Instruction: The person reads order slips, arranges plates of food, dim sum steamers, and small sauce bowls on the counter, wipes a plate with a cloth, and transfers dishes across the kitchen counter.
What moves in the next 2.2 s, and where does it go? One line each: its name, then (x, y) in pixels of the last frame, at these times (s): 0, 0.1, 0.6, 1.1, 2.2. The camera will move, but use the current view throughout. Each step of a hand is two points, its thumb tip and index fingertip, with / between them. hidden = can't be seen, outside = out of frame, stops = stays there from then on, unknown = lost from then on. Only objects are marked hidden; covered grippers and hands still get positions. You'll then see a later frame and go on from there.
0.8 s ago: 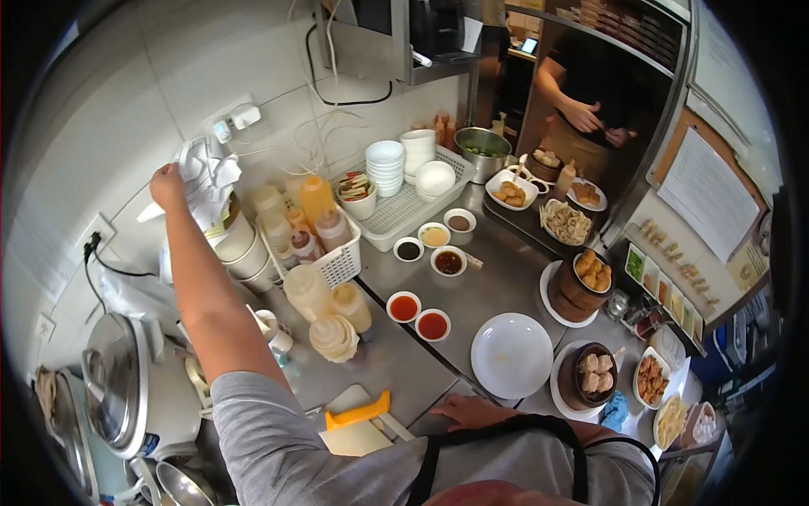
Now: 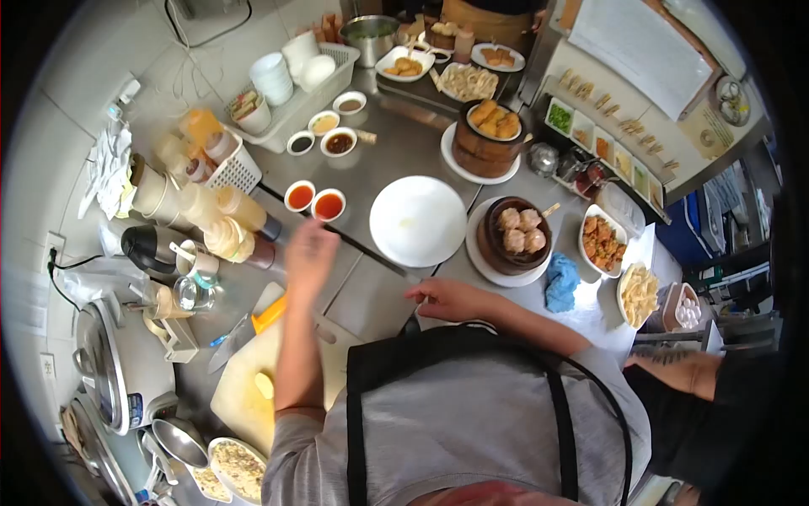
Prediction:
round white plate: (418, 221) (418, 221) (412, 223) (327, 354) outside
left hand: (317, 238)/(305, 225) (375, 236)/(353, 227) (380, 244)/(366, 237) (298, 382)/(281, 374) outside
right hand: (422, 313)/(409, 297) (451, 316)/(438, 298) (544, 338)/(537, 323) (504, 360)/(491, 350) (342, 447)/(332, 433)

